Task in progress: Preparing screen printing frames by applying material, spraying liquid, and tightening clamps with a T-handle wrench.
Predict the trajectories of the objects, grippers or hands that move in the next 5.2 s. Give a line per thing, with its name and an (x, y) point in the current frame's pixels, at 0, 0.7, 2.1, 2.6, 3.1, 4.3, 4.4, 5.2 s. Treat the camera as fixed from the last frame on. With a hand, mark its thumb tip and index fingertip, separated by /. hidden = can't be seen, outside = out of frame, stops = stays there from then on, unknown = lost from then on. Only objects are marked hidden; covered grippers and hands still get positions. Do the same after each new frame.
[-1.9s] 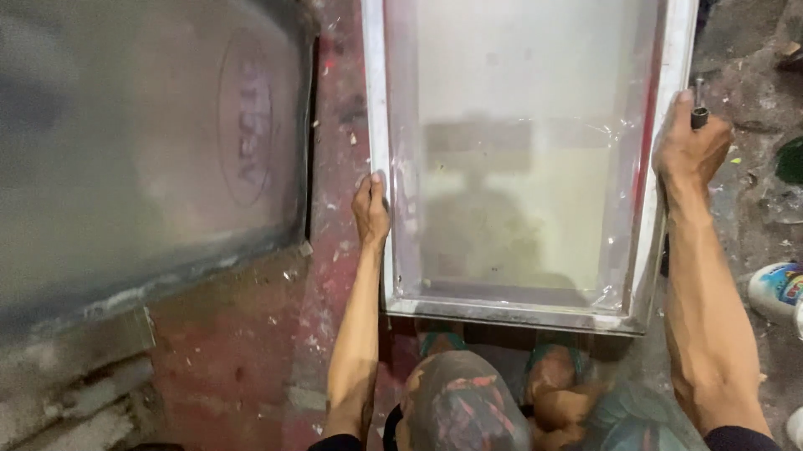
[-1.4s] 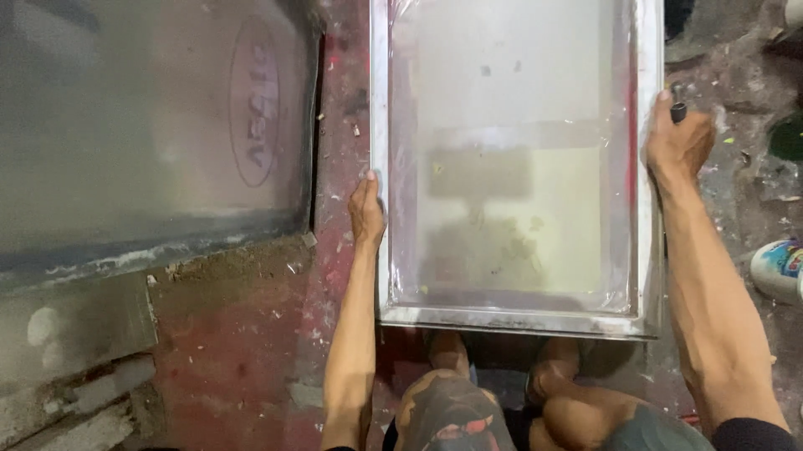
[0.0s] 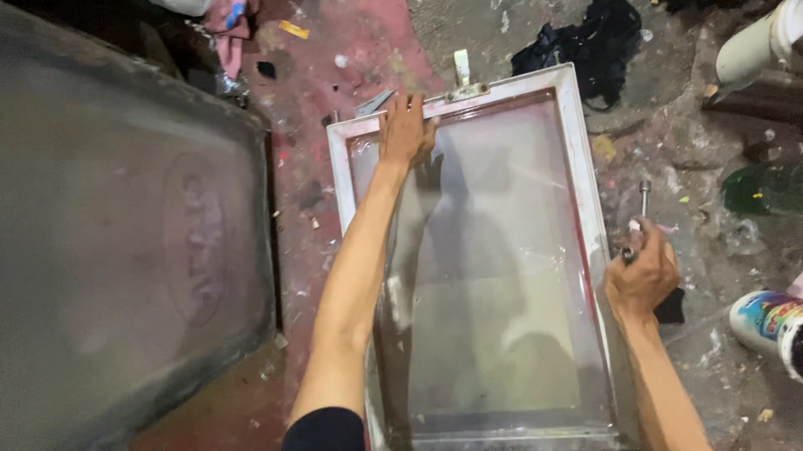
white aluminium screen printing frame: (474, 263) (458, 267) stops
metal T-handle socket wrench: (637, 228) (611, 189) (427, 62) (430, 62) (417, 79) (433, 45) (425, 53) (439, 61)
left hand: (437, 118)/(424, 98) (408, 122)/(398, 108) (409, 123)/(416, 99) (417, 118)/(416, 98) (421, 123)/(416, 102) (414, 122)/(408, 99) (412, 121)/(410, 101) (407, 122)/(410, 101)
right hand: (627, 262)/(638, 221) (619, 187)/(609, 179) (432, 69)/(433, 73) (437, 72)/(447, 78) (393, 95)/(425, 63) (445, 72)/(425, 49) (443, 70)/(407, 28) (436, 77)/(423, 67)

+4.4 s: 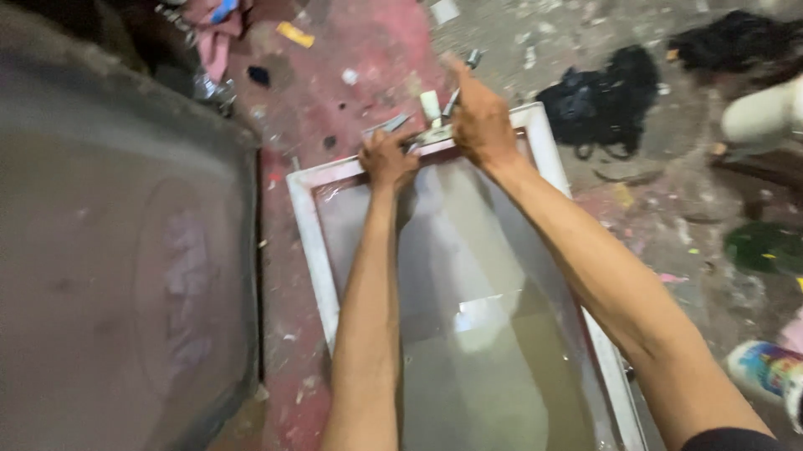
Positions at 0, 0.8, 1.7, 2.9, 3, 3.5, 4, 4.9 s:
metal T-handle socket wrench: (459, 88) (471, 97) (452, 93) (411, 117) (414, 122) (418, 98) (406, 125) (431, 97)
right hand: (474, 108)/(445, 59) (464, 113)/(453, 102) (440, 106)/(437, 111) (413, 97)/(439, 118) (417, 95)/(440, 119) (403, 113)/(450, 79) (420, 113)/(414, 108) (439, 96)/(429, 92)

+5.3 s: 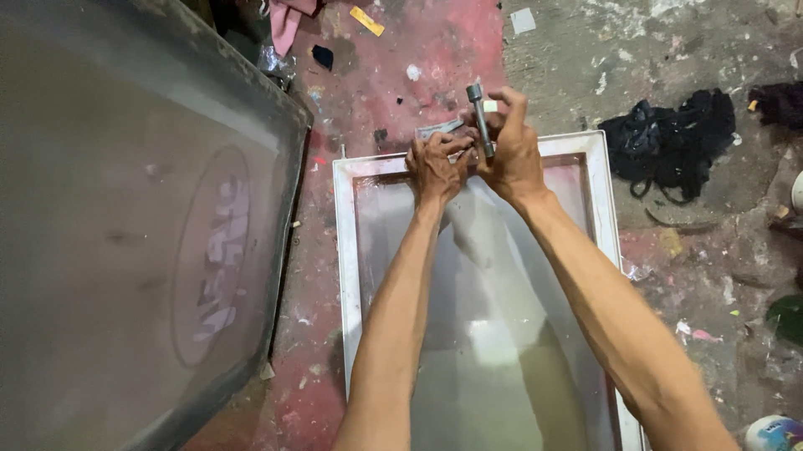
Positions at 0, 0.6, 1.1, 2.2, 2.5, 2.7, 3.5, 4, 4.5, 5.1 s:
metal T-handle socket wrench: (482, 123) (494, 118) (488, 112) (488, 103) (491, 99) (493, 97) (468, 124) (469, 111) (493, 96) (491, 106)
right hand: (479, 134)/(488, 103) (479, 137)/(481, 140) (476, 134)/(477, 138) (495, 79)/(481, 90) (465, 76)/(497, 128) (466, 99)/(478, 120) (484, 115)/(470, 94) (475, 81)/(496, 123) (487, 95)/(518, 55) (501, 130)/(489, 56)

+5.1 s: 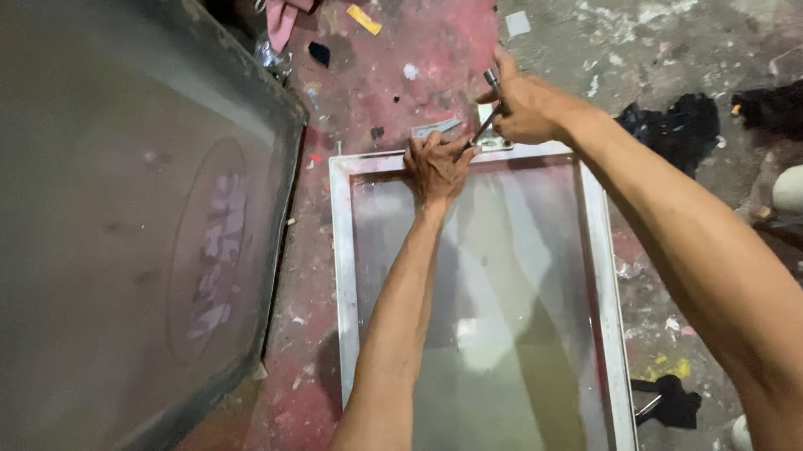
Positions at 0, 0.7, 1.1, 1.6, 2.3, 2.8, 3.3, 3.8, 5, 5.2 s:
metal T-handle socket wrench: (493, 103) (464, 132) (482, 115) (476, 120) (476, 102) (558, 108) (549, 110) (537, 115) (539, 104) (543, 103)
left hand: (480, 148)/(471, 139) (478, 153)/(465, 144) (477, 150)/(471, 145) (478, 150)/(471, 137) (482, 151)/(471, 138) (476, 151)/(476, 135) (470, 151)/(473, 139) (473, 152)/(474, 140) (514, 135)/(514, 139) (506, 135)/(520, 131)
right hand: (503, 127)/(493, 53) (486, 113)/(507, 125) (455, 120)/(513, 130) (483, 74)/(524, 62) (469, 110)/(466, 106) (569, 101)/(559, 103) (558, 109)/(552, 103) (534, 122)/(558, 136) (540, 116)/(570, 88) (516, 106)/(525, 99)

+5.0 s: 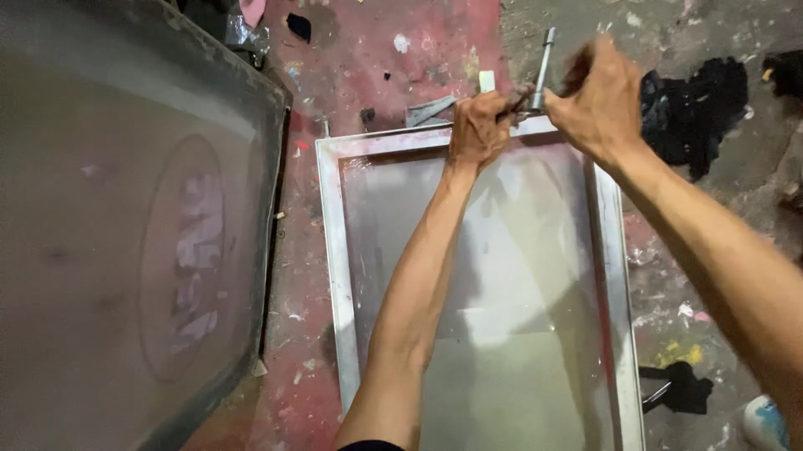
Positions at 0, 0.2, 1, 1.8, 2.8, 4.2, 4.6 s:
metal T-handle socket wrench: (542, 73) (546, 72) (537, 91) (546, 58) (468, 77) (483, 74) (461, 92)
left hand: (515, 108)/(514, 113) (505, 109)/(521, 104) (522, 108)/(520, 114) (500, 125)/(503, 102) (465, 125)/(475, 102) (491, 116)/(473, 123) (481, 117)/(470, 128)
right hand: (543, 87)/(577, 52) (515, 76)/(525, 68) (550, 87)/(546, 111) (564, 56)/(561, 75) (495, 80)/(502, 96) (480, 88)/(501, 83) (472, 75)/(496, 91)

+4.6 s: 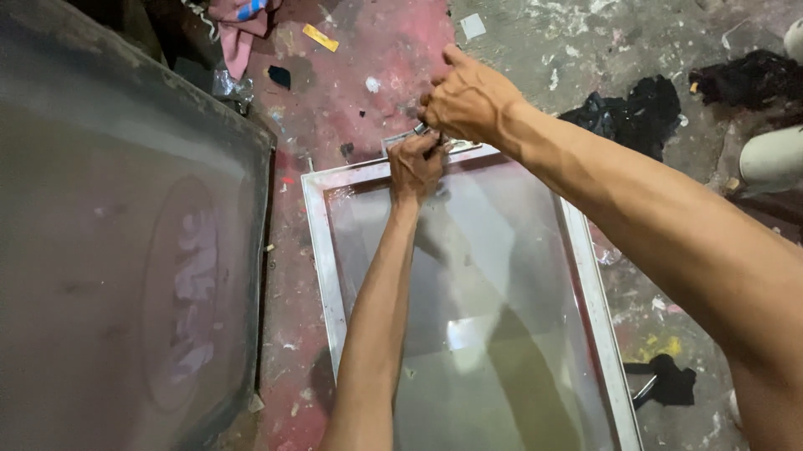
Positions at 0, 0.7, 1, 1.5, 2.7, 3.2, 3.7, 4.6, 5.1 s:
white aluminium screen printing frame: (458, 319) (458, 319) (458, 319) (458, 319) (458, 319) (458, 319) (458, 319) (540, 341) (585, 366)
metal T-handle socket wrench: (427, 119) (438, 90) (434, 92) (431, 131) hidden hidden hidden (761, 361) outside
left hand: (448, 140)/(439, 150) (436, 144)/(425, 162) (432, 147)/(430, 158) (449, 143)/(437, 148) unknown
right hand: (435, 104)/(457, 116) (406, 104)/(432, 117) (409, 115)/(430, 117) (449, 116)/(452, 123) unknown

